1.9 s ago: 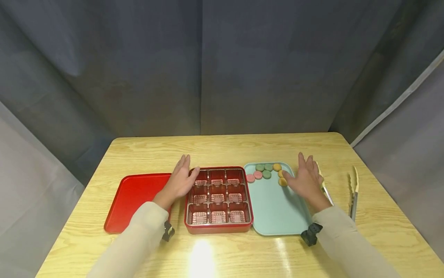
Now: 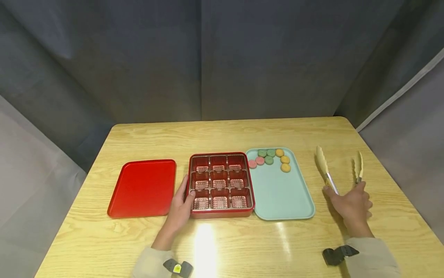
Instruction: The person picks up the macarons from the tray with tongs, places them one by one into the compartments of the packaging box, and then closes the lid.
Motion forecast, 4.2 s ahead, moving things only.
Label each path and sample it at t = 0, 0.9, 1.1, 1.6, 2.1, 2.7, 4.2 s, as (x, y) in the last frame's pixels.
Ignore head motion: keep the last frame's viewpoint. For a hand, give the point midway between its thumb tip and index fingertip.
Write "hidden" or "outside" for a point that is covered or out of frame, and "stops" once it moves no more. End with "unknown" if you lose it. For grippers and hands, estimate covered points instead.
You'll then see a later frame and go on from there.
cream-tipped metal tongs: (345, 181) (343, 181) (342, 183) (338, 184) (322, 187) (310, 187) (303, 184)
right hand: (347, 182) (347, 185) (346, 187) (344, 190) (333, 193) (322, 192) (314, 189)

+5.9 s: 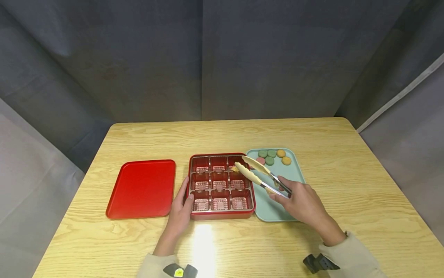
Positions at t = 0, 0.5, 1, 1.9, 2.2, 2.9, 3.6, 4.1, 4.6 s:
cream-tipped metal tongs: (265, 179) (273, 177) (289, 175) (308, 176) (308, 175) (307, 174) (302, 170) (285, 168) (264, 166)
yellow macaron: (287, 161) (287, 161) (287, 161) (287, 161) (287, 161) (287, 159) (281, 154) (263, 152) (242, 150)
right hand: (280, 184) (287, 184) (302, 180) (319, 182) (319, 181) (318, 179) (314, 176) (298, 173) (278, 172)

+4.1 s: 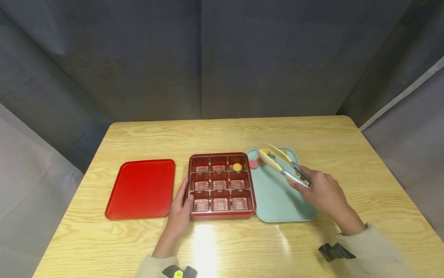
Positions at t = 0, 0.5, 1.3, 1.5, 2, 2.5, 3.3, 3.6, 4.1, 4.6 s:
cream-tipped metal tongs: (287, 168) (265, 166) (244, 174) (244, 175) (248, 172) (265, 170) (290, 169) (298, 169) (302, 169) (303, 168)
yellow macaron: (264, 151) (242, 150) (219, 162) (217, 168) stops
right hand: (299, 173) (279, 173) (258, 180) (258, 180) (262, 178) (277, 175) (303, 175) (309, 175) (314, 175) (315, 174)

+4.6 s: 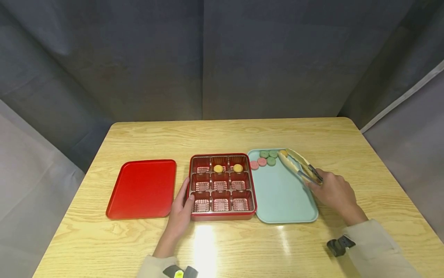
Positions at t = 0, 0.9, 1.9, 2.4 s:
cream-tipped metal tongs: (304, 169) (301, 167) (265, 160) (247, 163)
yellow macaron: (284, 154) (281, 149) (243, 143) (224, 148)
right hand: (316, 175) (313, 172) (278, 166) (260, 169)

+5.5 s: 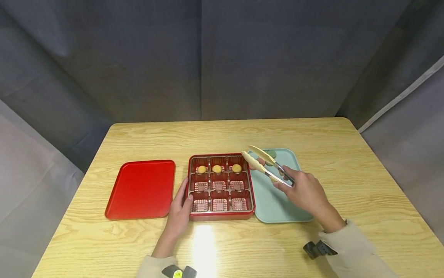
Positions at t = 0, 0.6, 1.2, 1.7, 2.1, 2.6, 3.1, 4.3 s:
cream-tipped metal tongs: (270, 167) (288, 172) (292, 176) (292, 176) (293, 176) (292, 176) (292, 175) (278, 188)
green macaron: (269, 162) (269, 162) (269, 162) (269, 162) (269, 162) (271, 160) (271, 160) (249, 169)
right hand: (284, 174) (300, 177) (305, 183) (304, 183) (305, 182) (303, 183) (303, 183) (291, 194)

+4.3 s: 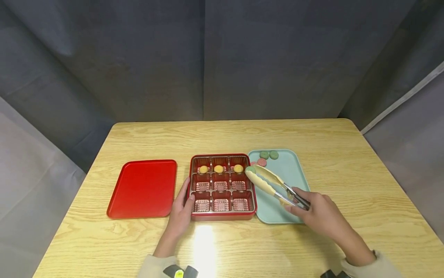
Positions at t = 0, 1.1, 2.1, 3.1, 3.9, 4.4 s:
cream-tipped metal tongs: (280, 189) (277, 190) (296, 174) (295, 170) (293, 173) (279, 180)
green macaron: (251, 170) (240, 186) stops
green macaron: (274, 154) (274, 154) (274, 154) (274, 154) (269, 153) (252, 158)
right hand: (293, 195) (292, 196) (307, 181) (305, 178) (305, 179) (293, 187)

